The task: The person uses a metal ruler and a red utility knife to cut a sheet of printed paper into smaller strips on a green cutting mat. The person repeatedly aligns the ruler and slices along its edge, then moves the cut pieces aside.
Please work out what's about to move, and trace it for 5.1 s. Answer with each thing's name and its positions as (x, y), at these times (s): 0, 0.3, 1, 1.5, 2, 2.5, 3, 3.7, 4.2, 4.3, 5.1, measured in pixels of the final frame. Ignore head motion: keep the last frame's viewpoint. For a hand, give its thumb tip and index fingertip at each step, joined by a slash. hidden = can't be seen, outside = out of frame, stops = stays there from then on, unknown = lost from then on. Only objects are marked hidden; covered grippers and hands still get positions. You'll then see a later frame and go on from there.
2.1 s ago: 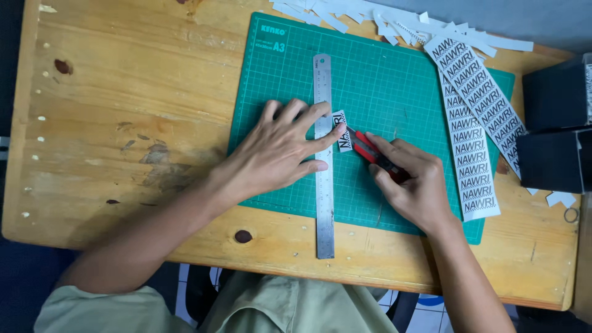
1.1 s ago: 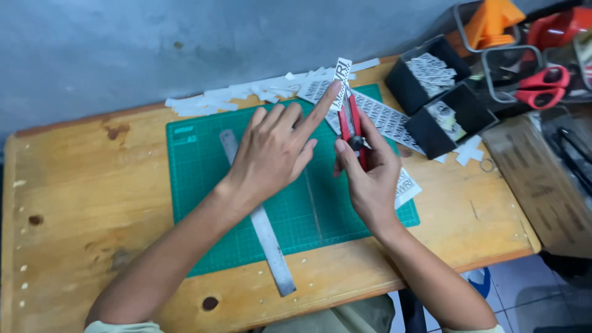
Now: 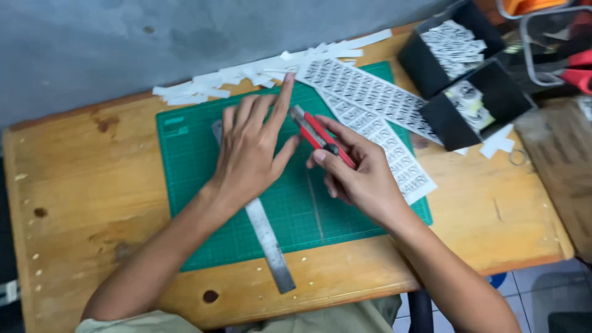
red utility knife: (323, 139) (286, 184) (282, 198) (288, 163) (370, 109) (359, 122) (331, 140) (301, 171) (286, 191) (280, 197) (284, 192)
long printed NAWRI label strip: (381, 99) (381, 99) (381, 99) (381, 99) (381, 99) (368, 101) (348, 127) (323, 135) (297, 153) (289, 158) (264, 150)
left hand: (299, 138)/(292, 77) (251, 186)/(238, 142) (239, 204)/(216, 157) (240, 204)/(219, 178) (254, 213)/(234, 163) (258, 210)/(239, 159) (276, 211)/(264, 159) (259, 194)/(223, 144) (262, 195)/(223, 139) (262, 199)/(239, 149) (237, 203)/(216, 142)
right hand: (317, 151)/(315, 115) (282, 194)/(277, 173) (285, 206)/(273, 190) (293, 170)/(284, 153) (361, 121)/(380, 81) (347, 132)/(369, 85) (330, 152)/(331, 115) (304, 181)/(294, 142) (288, 201)/(271, 164) (281, 206)/(264, 171) (277, 208)/(272, 177)

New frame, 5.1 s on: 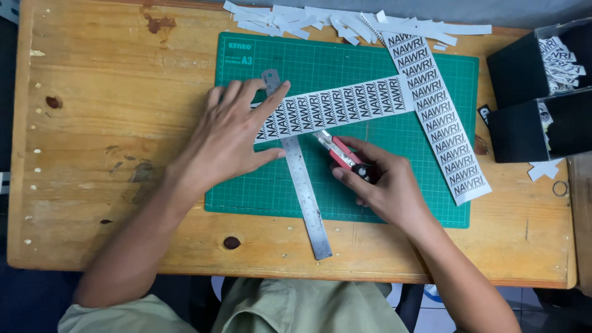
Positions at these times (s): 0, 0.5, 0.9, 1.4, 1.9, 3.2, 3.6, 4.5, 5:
metal ruler: (296, 164) (306, 164) (306, 164) (309, 165) (315, 165) (474, 116) (388, 136) (341, 146) (358, 138)
red utility knife: (345, 157) (355, 160) (352, 165) (348, 168) (353, 170) (511, 130) (435, 118) (390, 118) (381, 118)
long printed NAWRI label strip: (326, 109) (340, 115) (340, 115) (358, 108) (377, 131) (326, 97) (326, 136) (281, 135) (279, 134)
left hand: (283, 155)/(286, 83) (295, 152)/(300, 102) (297, 160)/(299, 103) (301, 166)/(301, 114) (306, 165)/(315, 119) (279, 146)/(271, 90) (269, 177)/(281, 92) (344, 198)/(342, 136) (366, 180)/(367, 121)
right hand: (336, 171)/(334, 139) (349, 168)/(358, 156) (346, 172)/(354, 166) (334, 169)/(339, 170) (336, 170)/(349, 170) (482, 114)/(509, 102) (395, 125)/(417, 119) (368, 137)/(398, 132) (362, 140)/(393, 136)

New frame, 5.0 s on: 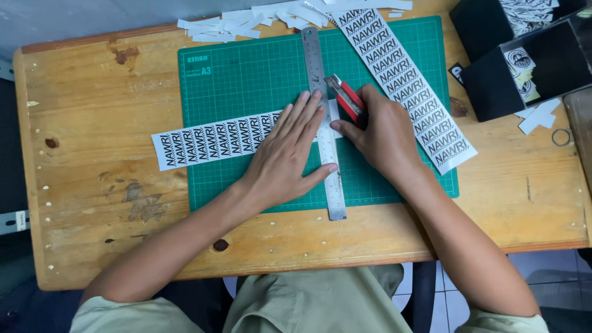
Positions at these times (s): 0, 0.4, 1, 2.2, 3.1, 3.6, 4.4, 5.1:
metal ruler: (324, 124) (325, 118) (324, 114) stops
red utility knife: (348, 100) (381, 86) (376, 87) (374, 90) (372, 89) stops
right hand: (333, 125)/(362, 115) (355, 97)/(375, 95) (359, 93)/(367, 85) (356, 96)/(365, 90) stops

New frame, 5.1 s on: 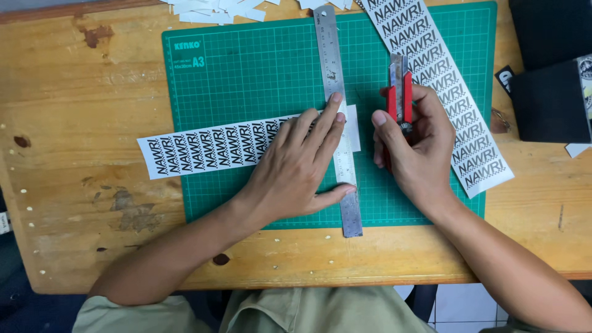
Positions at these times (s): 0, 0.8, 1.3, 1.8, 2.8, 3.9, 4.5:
metal ruler: (339, 121) (338, 130) (335, 126) (333, 122) (334, 127) (326, 128) (326, 130)
red utility knife: (399, 100) (383, 114) (361, 138) (354, 137) (396, 139) (367, 107) (398, 84)
small white paper offcut: hidden hidden hidden hidden (349, 127) (353, 115) (364, 98)
left hand: (357, 186)/(342, 117) (355, 188)/(338, 125) (353, 190)/(331, 132) (349, 184)/(334, 127) (352, 188)/(329, 134) (347, 189)/(322, 136) (349, 190)/(321, 137)
right hand: (377, 110)/(388, 100) (375, 131)/(383, 87) (358, 152)/(358, 113) (360, 157)/(353, 109) (386, 156)/(393, 134) (349, 124)/(369, 106) (367, 99)/(389, 82)

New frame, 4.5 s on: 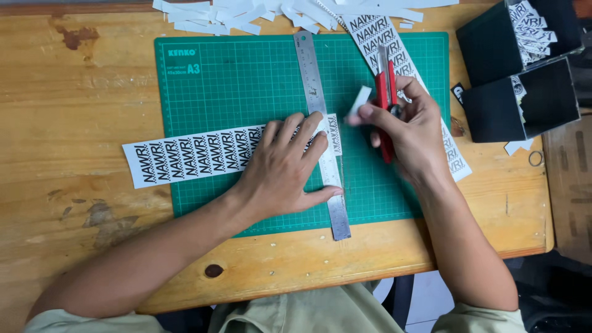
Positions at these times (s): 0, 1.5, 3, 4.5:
metal ruler: (323, 135) (307, 139) (307, 135) (304, 143)
red utility knife: (387, 94) (384, 101) (380, 98) (328, 160)
long printed NAWRI label strip: (233, 151) (210, 152) (212, 154) (204, 155)
left hand: (344, 190)/(318, 142) (321, 193)/(318, 126) (323, 194)/(310, 122) (319, 196)/(307, 140)
right hand: (360, 107)/(378, 93) (355, 111)/(368, 105) (352, 112)/(365, 106) (328, 176)/(329, 129)

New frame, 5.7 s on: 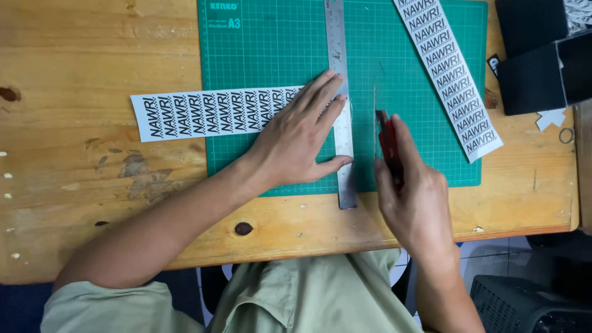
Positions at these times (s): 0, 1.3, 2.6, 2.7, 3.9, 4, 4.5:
red utility knife: (390, 148) (408, 53) (408, 53) (408, 53) (391, 114) (414, 80) (415, 55)
thin white paper sliver: (351, 113) (358, 112) (362, 86) (367, 81) (367, 81) (371, 65) (372, 23)
right hand: (381, 163)/(395, 118) (362, 103)/(371, 110) (368, 91)/(368, 91) (354, 108)/(349, 105) (393, 116)/(391, 106) (418, 76)/(424, 76) (417, 65)/(422, 50)

